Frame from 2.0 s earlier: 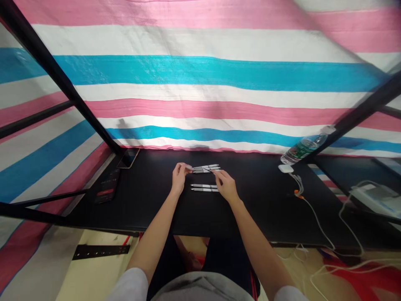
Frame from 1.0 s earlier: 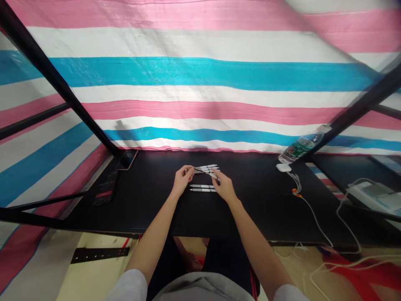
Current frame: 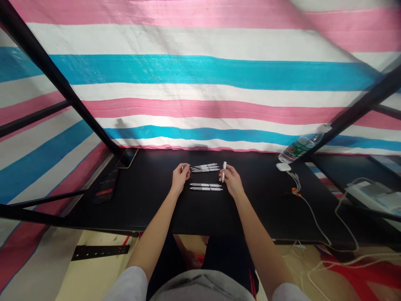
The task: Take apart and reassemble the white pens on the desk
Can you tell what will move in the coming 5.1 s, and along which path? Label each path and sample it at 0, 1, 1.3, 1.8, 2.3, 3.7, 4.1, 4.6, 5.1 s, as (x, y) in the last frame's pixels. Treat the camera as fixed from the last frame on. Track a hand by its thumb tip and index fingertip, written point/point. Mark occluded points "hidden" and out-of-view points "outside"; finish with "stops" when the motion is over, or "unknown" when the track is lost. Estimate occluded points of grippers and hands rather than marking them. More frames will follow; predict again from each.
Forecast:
left hand: (190, 165)/(190, 166) (195, 168)/(195, 168) (199, 171)/(200, 171) (198, 171)/(198, 170) (192, 165)/(190, 170) (197, 170)/(195, 170) (193, 166)/(195, 165) (191, 165)/(191, 166) (187, 163)/(187, 167)
right hand: (223, 169)/(224, 166) (219, 171)/(219, 169) (212, 177)/(211, 172) (214, 175)/(212, 174) (215, 174)/(213, 174) (215, 175)/(212, 174) (215, 174)/(213, 174) stops

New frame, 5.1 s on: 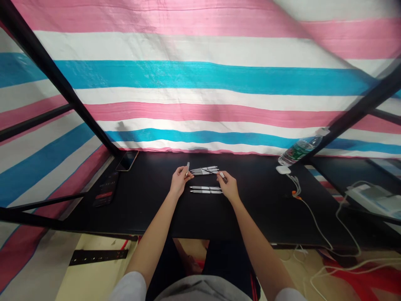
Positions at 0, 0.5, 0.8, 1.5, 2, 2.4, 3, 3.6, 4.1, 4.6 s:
white and grey pen: (222, 175) (222, 175) (222, 175) (222, 175) (218, 176) (213, 177) (227, 172) (226, 170) (216, 170) (209, 172)
left hand: (188, 166)/(187, 169) (190, 167)/(190, 166) (195, 172)/(191, 171) (193, 169)/(194, 170) (199, 175)/(198, 173) (202, 178)/(200, 177) (194, 170)/(193, 170) (194, 171)/(194, 170) (195, 171)/(194, 171) (197, 174)/(196, 173)
right hand: (218, 175)/(216, 175) (218, 175)/(216, 175) (218, 175)/(216, 175) (218, 175)/(216, 175) (215, 176)/(212, 176) (212, 178)/(210, 177) (227, 169)/(223, 166) (223, 172)/(222, 168) (222, 171)/(222, 172) (217, 174)/(215, 173)

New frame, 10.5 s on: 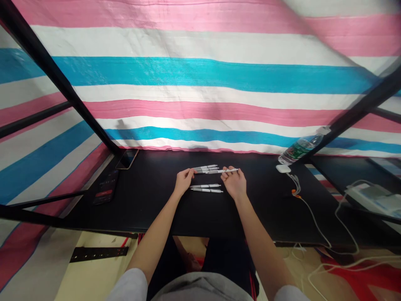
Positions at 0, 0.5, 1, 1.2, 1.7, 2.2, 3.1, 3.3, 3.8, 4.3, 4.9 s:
white and grey pen: (224, 171) (223, 171) (216, 174) (212, 175) (206, 180) (206, 184) stops
left hand: (194, 169)/(197, 175) (192, 167)/(195, 174) (204, 178)/(205, 175) (203, 178)/(204, 177) (202, 181)/(203, 181) (206, 192)/(208, 183) (193, 173)/(193, 174) (193, 175)/(194, 174) (195, 174)/(195, 173) (197, 171)/(195, 175) (194, 169)/(192, 179)
right hand: (237, 166)/(231, 169) (236, 167)/(231, 170) (229, 168)/(221, 171) (224, 169)/(219, 172) (212, 178)/(210, 179) (212, 180)/(208, 181) (220, 175)/(217, 171) (220, 175)/(216, 171) (220, 172)/(219, 170) (222, 170)/(219, 170) (216, 175)/(214, 172)

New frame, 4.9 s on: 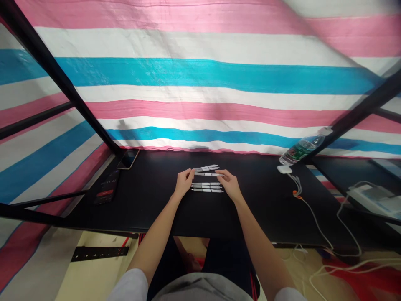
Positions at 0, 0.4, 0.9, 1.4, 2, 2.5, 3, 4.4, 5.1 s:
white and grey pen: (209, 175) (209, 175) (209, 175) (208, 176) (208, 176) (210, 175) (215, 175) (221, 171) (227, 173)
left hand: (195, 169)/(192, 180) (199, 173)/(200, 172) (200, 175)/(200, 173) (200, 174)/(200, 175) (200, 173)/(199, 179) (200, 173)/(200, 172) (189, 165)/(191, 167) (192, 166)/(191, 170) (192, 166)/(191, 170)
right hand: (217, 175)/(215, 173) (215, 176)/(213, 175) (215, 176)/(213, 175) (215, 176)/(213, 175) (216, 178)/(212, 177) (213, 179)/(207, 173) (216, 178)/(209, 173) (221, 172)/(220, 169) (227, 169)/(225, 170)

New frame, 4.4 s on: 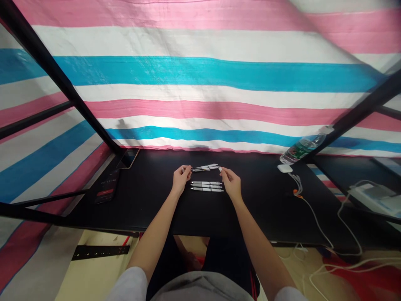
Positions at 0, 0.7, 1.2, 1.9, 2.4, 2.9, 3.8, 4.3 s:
white and grey pen: (221, 170) (227, 172) (226, 171) (214, 174) (209, 176) (207, 176) (214, 176) (214, 175)
left hand: (191, 165)/(191, 169) (192, 166)/(191, 170) (192, 166)/(191, 170) (195, 168)/(194, 170) (201, 173)/(200, 178) (203, 175)/(202, 179) (197, 169)/(196, 175) (200, 172)/(200, 173)
right hand: (221, 171)/(220, 168) (227, 168)/(225, 169) (222, 171)/(224, 170) (218, 176)/(212, 172) (215, 178)/(207, 173) (209, 180)/(202, 175) (214, 177)/(209, 175) (214, 176)/(210, 175)

